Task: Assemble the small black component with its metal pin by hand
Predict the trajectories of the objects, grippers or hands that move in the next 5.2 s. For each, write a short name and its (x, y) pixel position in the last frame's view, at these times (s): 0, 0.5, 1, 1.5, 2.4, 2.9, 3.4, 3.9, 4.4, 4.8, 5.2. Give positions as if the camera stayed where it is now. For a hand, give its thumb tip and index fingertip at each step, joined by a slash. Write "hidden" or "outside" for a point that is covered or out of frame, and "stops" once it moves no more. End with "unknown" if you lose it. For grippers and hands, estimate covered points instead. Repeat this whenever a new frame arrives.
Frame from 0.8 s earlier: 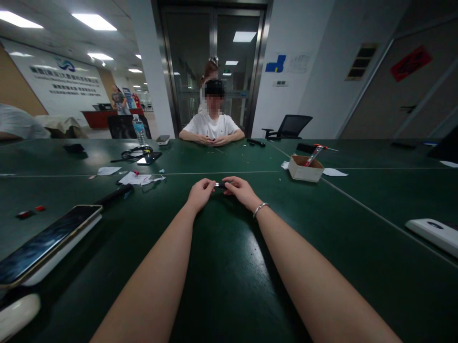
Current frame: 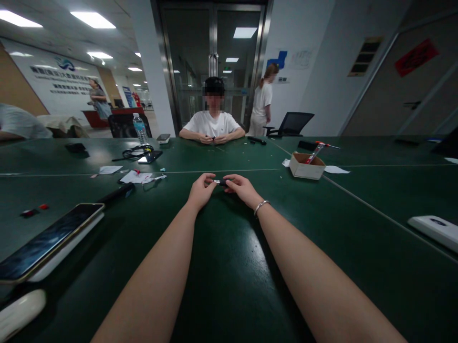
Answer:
left hand: (215, 182)/(215, 177) (217, 179)/(216, 186) (211, 175)/(215, 184) (216, 180)/(215, 182) (212, 177)/(213, 182) (215, 178)/(214, 187) (214, 177)/(213, 188) (209, 175)/(211, 186) (207, 175)/(211, 186) (211, 175)/(213, 186) (214, 179)/(214, 186)

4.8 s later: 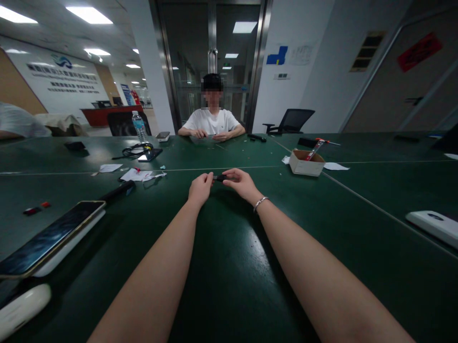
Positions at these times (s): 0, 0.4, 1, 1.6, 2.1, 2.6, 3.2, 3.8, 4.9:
left hand: (211, 172)/(213, 183) (214, 176)/(215, 183) (206, 173)/(210, 185) (215, 177)/(217, 179) (214, 176)/(218, 178) (212, 178)/(218, 179) (212, 177)/(218, 179) (213, 178)/(218, 179) (214, 182)/(218, 178)

